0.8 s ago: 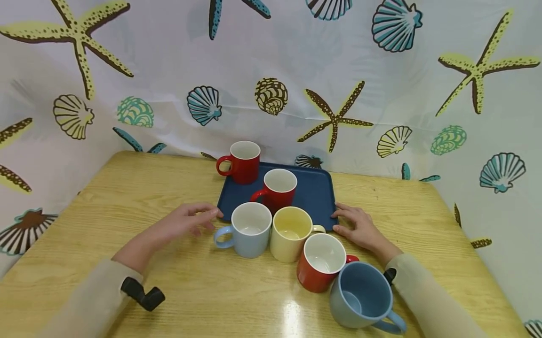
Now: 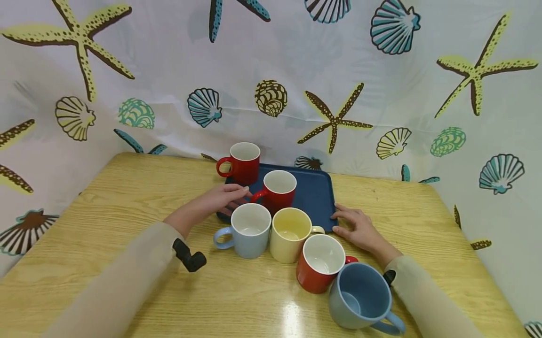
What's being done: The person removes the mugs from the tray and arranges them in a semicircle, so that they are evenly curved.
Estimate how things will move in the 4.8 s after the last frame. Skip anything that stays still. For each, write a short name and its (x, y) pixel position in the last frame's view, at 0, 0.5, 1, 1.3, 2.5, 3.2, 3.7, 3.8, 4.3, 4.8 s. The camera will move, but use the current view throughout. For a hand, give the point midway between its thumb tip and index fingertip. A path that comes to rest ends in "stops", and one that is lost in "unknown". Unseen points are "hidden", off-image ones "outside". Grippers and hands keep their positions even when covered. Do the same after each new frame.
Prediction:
red mug with white interior: (279, 192) (279, 192) (278, 191) (279, 191) (264, 185) (251, 183) (243, 185) (240, 186) (224, 191) (210, 202)
left hand: (238, 189) (246, 192) (249, 193) (248, 193) (231, 186) (221, 184) (212, 186) (210, 187) (193, 194) (178, 205)

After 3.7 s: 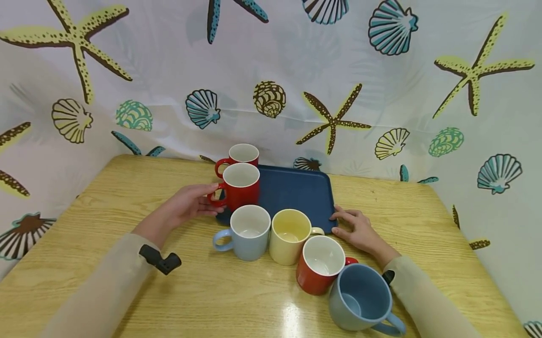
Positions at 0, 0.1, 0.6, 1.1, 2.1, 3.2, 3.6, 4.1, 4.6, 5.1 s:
red mug with white interior: (241, 187) (238, 187) (223, 193) (209, 204) (184, 229) (198, 267) (209, 266) (218, 262) stops
left hand: (211, 188) (209, 189) (191, 196) (177, 207) (146, 234) (154, 265) (166, 263) (175, 259) (177, 258) (185, 253)

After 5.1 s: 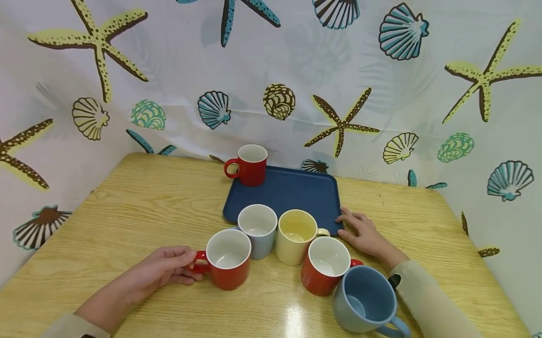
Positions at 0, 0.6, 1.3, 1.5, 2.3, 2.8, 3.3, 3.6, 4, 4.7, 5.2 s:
left hand: (194, 249) (192, 251) (190, 214) (196, 201) (208, 183) (207, 172) (210, 163) (212, 162) (218, 160) (224, 164) (224, 163)

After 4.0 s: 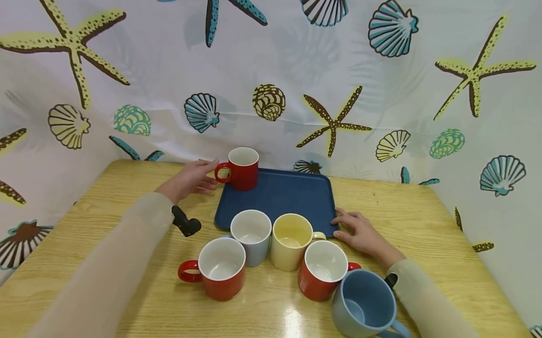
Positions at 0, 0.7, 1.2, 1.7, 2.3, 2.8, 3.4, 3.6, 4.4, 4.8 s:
red mug with white interior: (243, 168) (244, 168) (243, 167) (241, 170) (230, 168) (217, 172) (206, 183) (205, 188) (181, 206) (167, 219)
left hand: (208, 164) (215, 168) (215, 167) (212, 168) (201, 168) (188, 173) (175, 183) (173, 188) (147, 210) (131, 223)

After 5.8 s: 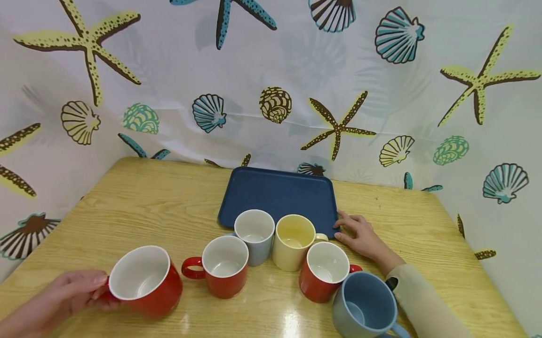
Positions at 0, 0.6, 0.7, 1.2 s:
red mug with white interior: (146, 281) (170, 299) (172, 299) hidden
left hand: (111, 274) (133, 285) (134, 285) unknown

